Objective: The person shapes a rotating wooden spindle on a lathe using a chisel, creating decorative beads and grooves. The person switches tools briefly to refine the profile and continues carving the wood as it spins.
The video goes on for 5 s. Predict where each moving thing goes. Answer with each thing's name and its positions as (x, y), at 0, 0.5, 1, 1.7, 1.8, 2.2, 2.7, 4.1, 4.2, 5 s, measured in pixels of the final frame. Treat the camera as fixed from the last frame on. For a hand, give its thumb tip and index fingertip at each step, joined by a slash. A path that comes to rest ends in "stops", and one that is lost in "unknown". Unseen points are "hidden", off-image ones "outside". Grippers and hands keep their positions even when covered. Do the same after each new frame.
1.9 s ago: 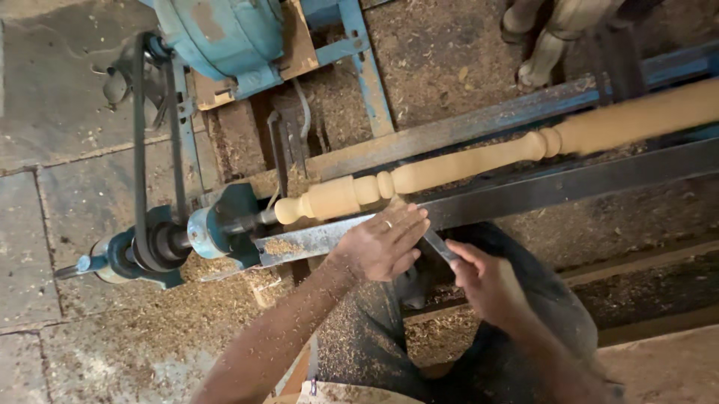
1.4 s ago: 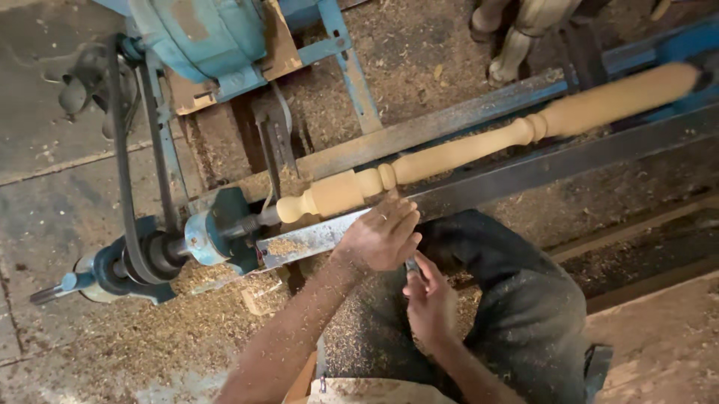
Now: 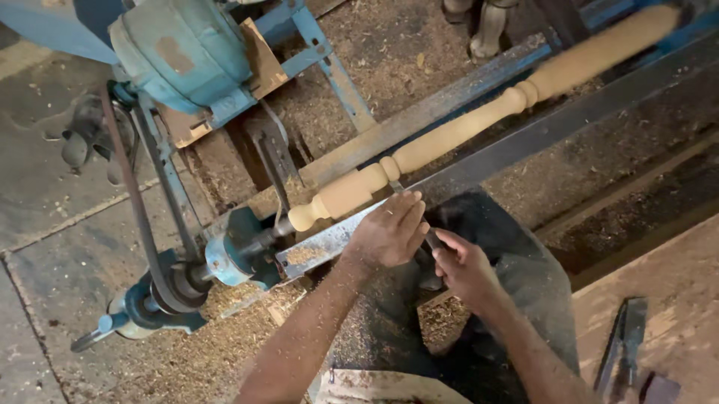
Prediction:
flat steel chisel: (435, 244) (412, 260) (395, 269) (426, 257) (429, 258) (438, 250) (425, 260) (446, 227) (445, 228) (426, 259)
left hand: (423, 231)/(420, 216) (421, 224)/(414, 203) (415, 225)/(411, 202) (424, 239)/(418, 218) (426, 242)/(420, 217) (426, 246)/(421, 210) (427, 244)/(418, 214) (424, 243)/(422, 209) (424, 243)/(422, 208) (424, 246)/(412, 218)
right hand: (435, 252)/(434, 231) (404, 263)/(404, 248) (389, 271)/(391, 248) (418, 264)/(419, 244) (423, 265)/(422, 243) (436, 260)/(429, 241) (423, 269)/(422, 248) (452, 234)/(443, 216) (451, 234)/(442, 218) (421, 262)/(419, 241)

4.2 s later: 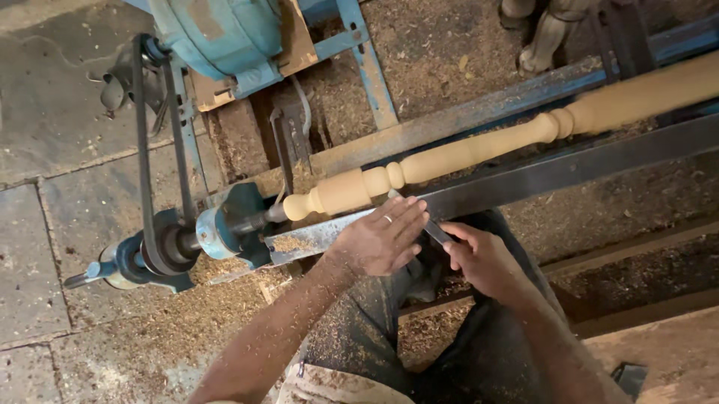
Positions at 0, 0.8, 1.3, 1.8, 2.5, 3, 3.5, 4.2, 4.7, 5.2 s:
flat steel chisel: (444, 238) (417, 267) (399, 275) (378, 278) (364, 273) (374, 278) (400, 277) (437, 251) (455, 235) (455, 233)
left hand: (417, 249)/(423, 214) (416, 253)/(410, 222) (411, 246)/(407, 222) (416, 255)/(417, 232) (415, 246)/(416, 226) (409, 248)/(412, 225) (412, 256)/(412, 225) (417, 262)/(428, 218) (420, 260)/(435, 217) (423, 256)/(441, 219)
right hand: (449, 246)/(444, 226) (412, 268)/(415, 246) (397, 269)/(406, 253) (380, 264)/(383, 254) (347, 268)/(384, 236) (371, 260)/(378, 249) (401, 258)/(399, 253) (437, 257)/(431, 236) (460, 243)/(456, 234) (457, 238)/(453, 233)

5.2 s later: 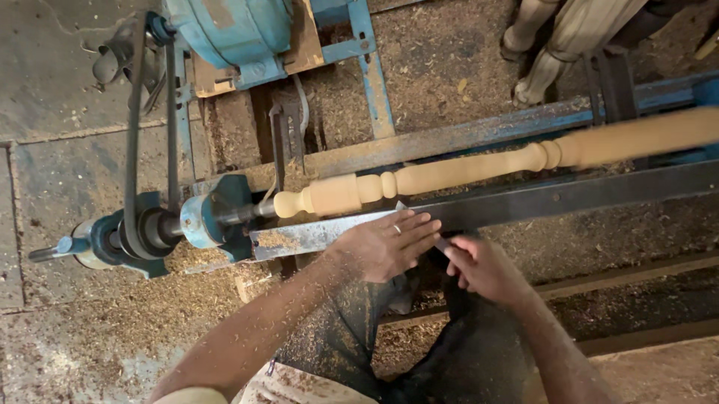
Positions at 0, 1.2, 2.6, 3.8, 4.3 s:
flat steel chisel: (447, 248) (415, 267) (422, 263) (393, 272) (393, 272)
left hand: (414, 266)/(436, 233) (407, 246)/(422, 223) (404, 244)/(424, 219) (396, 253)/(417, 219) (404, 245)/(420, 218)
right hand: (448, 253)/(444, 248) (412, 269)/(415, 242) (421, 269)/(423, 243) (389, 268)/(399, 246) (391, 268)/(401, 246)

